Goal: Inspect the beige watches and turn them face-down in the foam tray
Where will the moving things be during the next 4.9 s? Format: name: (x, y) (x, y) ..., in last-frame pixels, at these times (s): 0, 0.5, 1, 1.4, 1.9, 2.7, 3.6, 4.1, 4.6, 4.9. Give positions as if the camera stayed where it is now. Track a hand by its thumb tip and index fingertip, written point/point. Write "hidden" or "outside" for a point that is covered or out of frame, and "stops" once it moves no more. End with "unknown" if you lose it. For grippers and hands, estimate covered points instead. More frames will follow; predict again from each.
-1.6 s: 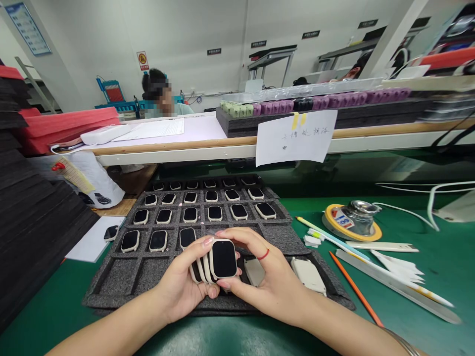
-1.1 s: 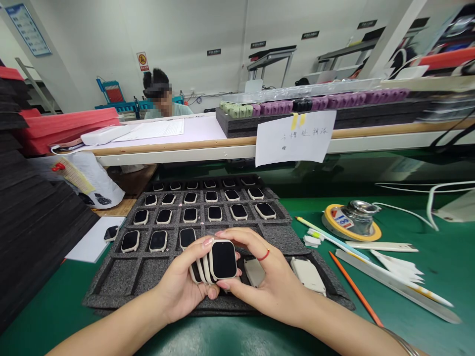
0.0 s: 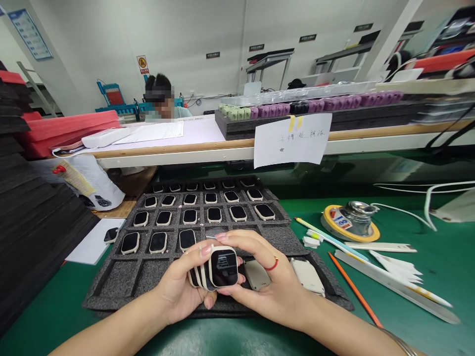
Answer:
beige smartwatch: (223, 267) (222, 262) (219, 267) (222, 264) (231, 263) hidden (240, 235) stops
beige smartwatch: (209, 272) (208, 268) (207, 266) (206, 266) (212, 268) (222, 260) (215, 260) (216, 263) (217, 267) (218, 268)
beige smartwatch: (201, 275) (201, 271) (202, 270) (202, 269) (203, 269) (206, 263) (201, 266) (201, 267) (201, 270) (203, 271)
beige smartwatch: (194, 277) (193, 274) (194, 272) (194, 271) (195, 269) (197, 267) (194, 271) (193, 272) stops
left hand: (213, 245)/(226, 245) (212, 243)/(220, 240) (219, 248)/(224, 244) (211, 239)/(221, 245) (223, 256)/(225, 247) (221, 253)/(223, 251) (208, 237)/(222, 245) (209, 237)/(225, 253) (210, 239)/(226, 248) (211, 242)/(224, 251)
right hand: (221, 284)/(221, 244) (249, 265)/(233, 266) (220, 295)/(215, 249) (227, 282)/(221, 244) (230, 276)/(221, 239) (229, 277)/(226, 254) (236, 248)/(235, 242) (218, 283)/(214, 242) (222, 287)/(218, 239) (249, 249)/(244, 250)

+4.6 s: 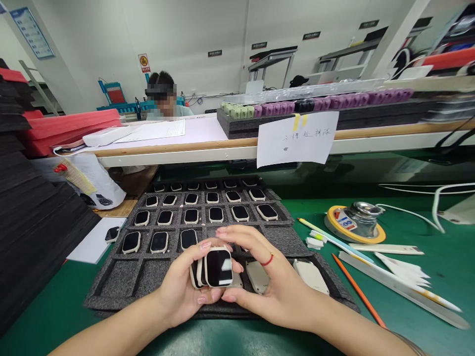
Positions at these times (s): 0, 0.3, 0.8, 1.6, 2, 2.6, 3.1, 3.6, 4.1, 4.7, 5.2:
beige smartwatch: (219, 268) (221, 270) (222, 266) (228, 266) (222, 269) (218, 240) stops
beige smartwatch: (203, 271) (205, 273) (207, 271) (209, 266) (205, 271) (216, 288) (220, 263) (220, 267) (221, 268) (220, 264) (226, 270)
beige smartwatch: (196, 275) (197, 276) (197, 276) (200, 272) (196, 275) (200, 274) (204, 274) (204, 275) (205, 276) (204, 273) (208, 276)
left hand: (212, 240)/(228, 249) (213, 243)/(226, 252) (214, 244)/(228, 251) (215, 237)/(227, 251) (214, 236)/(229, 248) (231, 279)/(234, 290) (211, 231)/(229, 253) (212, 233)/(240, 252) (213, 234)/(239, 259) (212, 233)/(232, 253) (220, 243)/(229, 262)
right hand: (224, 289)/(220, 240) (253, 251)/(247, 252) (238, 290)/(217, 292) (223, 281)/(221, 243) (222, 286)/(219, 244) (224, 247)/(213, 228) (219, 280)/(222, 269) (237, 258)/(240, 236) (217, 296)/(214, 245) (242, 274)/(226, 273) (218, 296)/(215, 250)

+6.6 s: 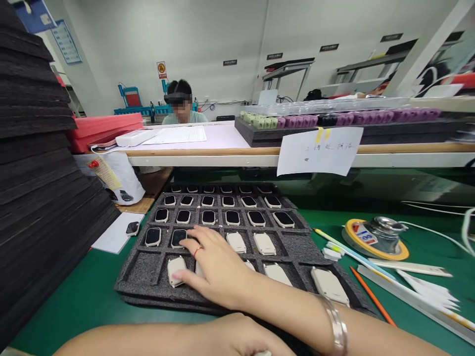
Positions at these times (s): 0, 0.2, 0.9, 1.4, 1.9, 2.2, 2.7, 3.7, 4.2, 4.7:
beige smartwatch: (262, 353) (263, 321) (241, 260) (239, 264) (241, 263) (245, 268) (240, 268) (146, 268) stops
beige smartwatch: (207, 238) (207, 238) (207, 238) (207, 238) (207, 238) (207, 238) (207, 238) (207, 238) (209, 241) (276, 202)
left hand: (319, 354)/outside (263, 263)/(296, 344) (235, 230)/(252, 251) (236, 231)/(258, 253) (237, 232)/(254, 252) (244, 234)/(251, 257) (235, 227)/(248, 251) (148, 240)/(150, 243) (154, 253)/(142, 254) (160, 228)/(159, 231)
right hand: (177, 271)/(182, 242) (223, 233)/(213, 228) (257, 254)/(259, 260) (272, 238)/(271, 231) (262, 278)/(248, 272) (247, 286)/(244, 249) (244, 285)/(246, 245) (227, 262)/(214, 240) (208, 243)/(208, 234) (274, 197)/(273, 199)

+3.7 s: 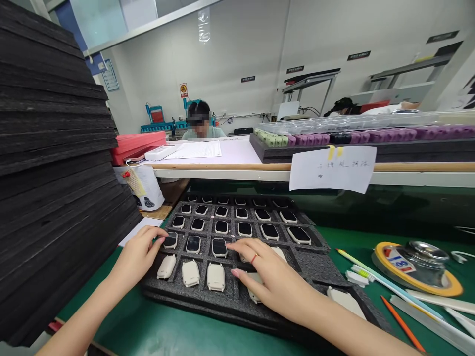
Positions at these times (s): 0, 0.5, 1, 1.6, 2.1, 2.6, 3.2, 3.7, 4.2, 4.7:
beige smartwatch: (170, 240) (170, 240) (170, 239) (195, 234) (226, 229) (239, 249) (253, 271) (259, 276) stops
beige smartwatch: (193, 244) (193, 244) (193, 244) (192, 243) (233, 237) (231, 255) (243, 271) (248, 275) stops
beige smartwatch: (219, 247) (221, 248) (292, 216) (301, 233) (269, 230) (272, 252) (273, 277) (282, 282) stops
beige smartwatch: (299, 234) (299, 234) (299, 234) (305, 240) (259, 225) (259, 242) (264, 268) (271, 272) stops
left hand: (168, 240)/(169, 243) (172, 252)/(162, 252) (178, 232)/(177, 235) (199, 238)/(195, 239) (235, 224)/(236, 230) (246, 229)/(260, 244) (254, 240)/(272, 254) (289, 305)/(270, 256) (268, 266)/(270, 256) (288, 305)/(268, 257)
right hand: (237, 267)/(226, 247) (220, 249)/(221, 241) (287, 211)/(287, 213) (293, 228)/(298, 230) (266, 219)/(262, 213) (268, 237)/(263, 228) (249, 280)/(246, 233) (250, 291)/(253, 232) (253, 285)/(255, 233) (252, 293)/(256, 231)

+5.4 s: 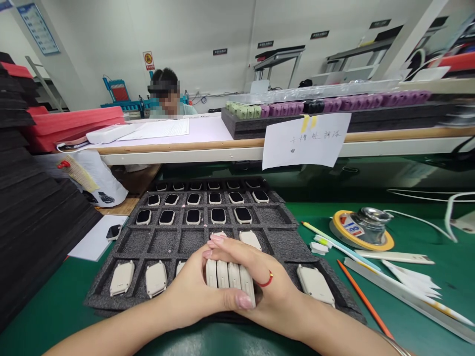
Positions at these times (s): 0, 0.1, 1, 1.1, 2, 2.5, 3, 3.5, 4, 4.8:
beige smartwatch: (223, 275) (220, 274) (227, 282) (228, 284) (231, 268) (230, 268) (231, 272) (226, 272) (220, 279) (222, 285)
beige smartwatch: (212, 274) (209, 273) (215, 283) (216, 284) (220, 269) (219, 268) (219, 272) (214, 273) (209, 277) (210, 288)
beige smartwatch: (247, 286) (245, 292) (250, 284) (252, 285) (253, 269) (253, 274) (254, 277) (250, 280) (243, 284) (246, 283)
beige smartwatch: (235, 277) (232, 283) (238, 281) (239, 283) (241, 269) (242, 271) (242, 275) (238, 274) (231, 280) (233, 283)
left hand: (257, 301)/(242, 259) (251, 284)/(243, 259) (258, 310)/(246, 262) (259, 313)/(247, 262) (251, 312)/(228, 225) (243, 285)/(240, 253) (243, 293)/(240, 252) (248, 285)/(239, 251) (259, 308)/(242, 255) (244, 293)/(242, 267)
right hand: (217, 295)/(215, 240) (219, 288)/(212, 243) (235, 254)/(213, 237) (242, 250)/(214, 235) (218, 296)/(223, 213) (220, 289)/(228, 215) (220, 293)/(226, 220) (221, 294)/(222, 227) (218, 299)/(213, 245) (241, 247)/(210, 233)

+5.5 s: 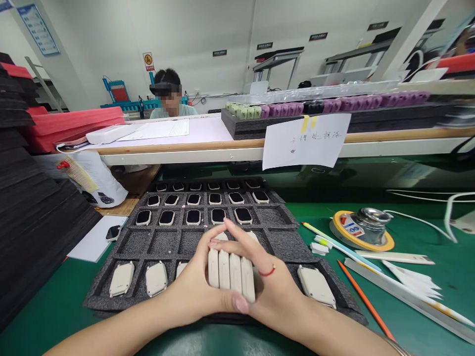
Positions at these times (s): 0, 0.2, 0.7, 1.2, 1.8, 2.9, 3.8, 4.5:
beige smartwatch: (224, 270) (216, 269) (205, 273) (203, 272) (199, 273) stops
beige smartwatch: (214, 268) (207, 267) (197, 277) (195, 277) stops
beige smartwatch: (248, 279) (238, 284) (226, 262) (225, 259) (219, 258) (220, 266) stops
beige smartwatch: (235, 273) (226, 272) (213, 269) (211, 267) (205, 268) stops
left hand: (255, 315)/(226, 227) (251, 289)/(236, 246) (218, 249)/(222, 244) (219, 249)/(220, 246) (209, 240)/(219, 246) (210, 243)/(224, 248) stops
right hand: (217, 293)/(225, 224) (220, 287)/(213, 239) (223, 282)/(223, 246) (229, 259)/(234, 265) (222, 281)/(220, 239) (217, 300)/(218, 243) (216, 296)/(216, 244) (217, 291)/(215, 243)

